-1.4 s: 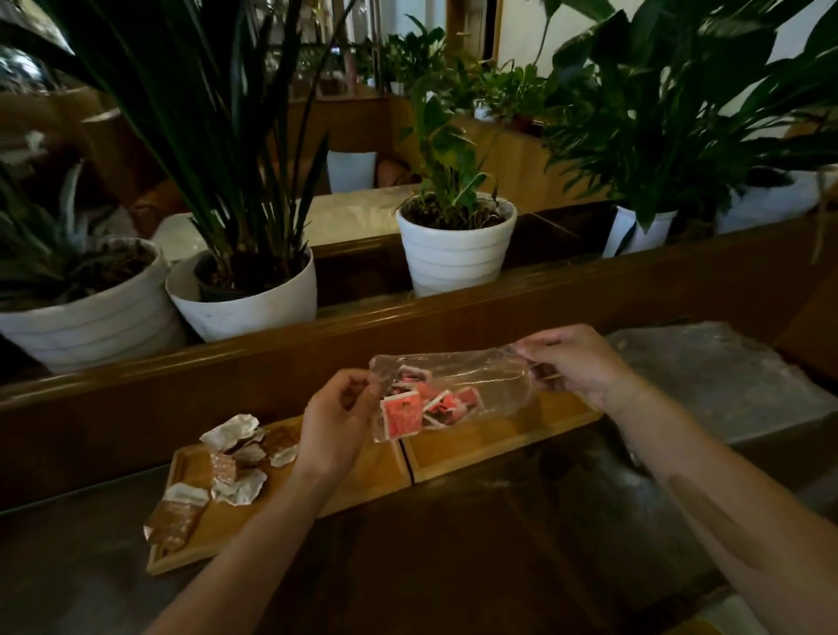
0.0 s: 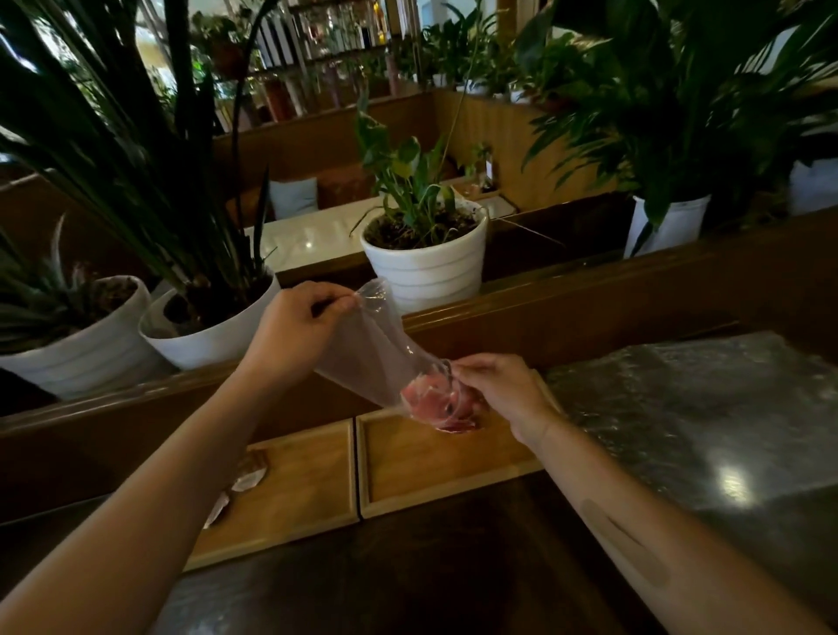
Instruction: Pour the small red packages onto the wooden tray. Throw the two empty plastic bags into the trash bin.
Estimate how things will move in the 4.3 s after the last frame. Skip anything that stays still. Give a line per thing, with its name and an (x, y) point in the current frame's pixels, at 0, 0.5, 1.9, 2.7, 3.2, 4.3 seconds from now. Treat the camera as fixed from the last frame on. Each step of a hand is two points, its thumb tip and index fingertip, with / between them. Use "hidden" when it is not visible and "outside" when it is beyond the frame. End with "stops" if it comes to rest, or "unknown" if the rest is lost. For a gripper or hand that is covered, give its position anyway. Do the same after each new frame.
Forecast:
small clear plastic bag: (390, 359) (353, 353) outside outside outside outside
bunch of small red packets: (440, 401) (441, 432) (442, 417) (442, 417) (442, 417) hidden
large clear plastic bag: (694, 419) (694, 419) (694, 419) (694, 419) (739, 422) outside
left hand: (351, 295)/(359, 290) (306, 287)/(318, 285) (484, 509)/(499, 528) (771, 533)/(794, 470) (755, 488)/(768, 450) outside
right hand: (456, 367)/(448, 365) (421, 367)/(416, 371) outside outside outside outside

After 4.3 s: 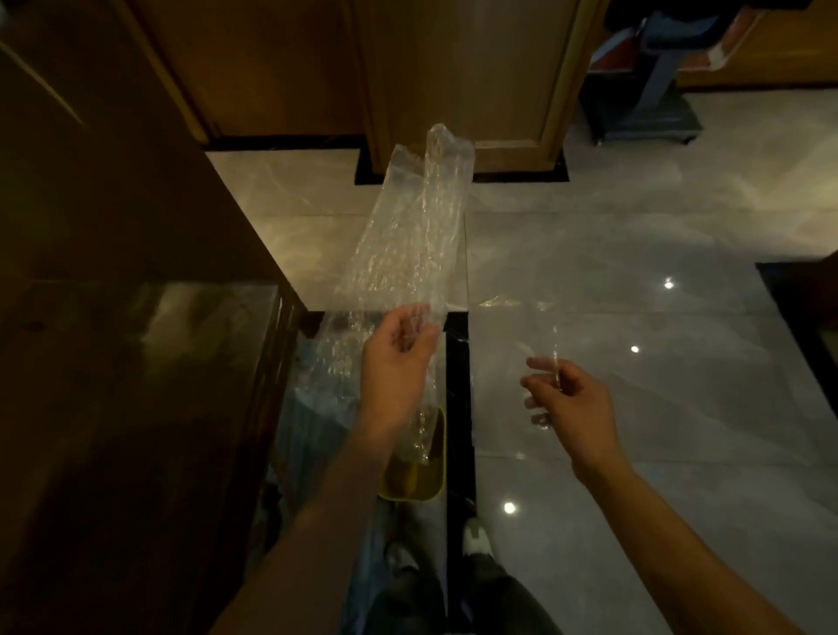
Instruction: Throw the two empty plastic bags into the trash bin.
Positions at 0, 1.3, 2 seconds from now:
small clear plastic bag: (519, 360) (437, 464) (424, 453)
large clear plastic bag: (393, 288) (394, 482) (401, 459)
left hand: (436, 327)/(435, 305) (398, 467)/(400, 470) (407, 434)/(410, 437)
right hand: (529, 380)/(527, 362) (446, 455)/(445, 451) (429, 449)/(431, 449)

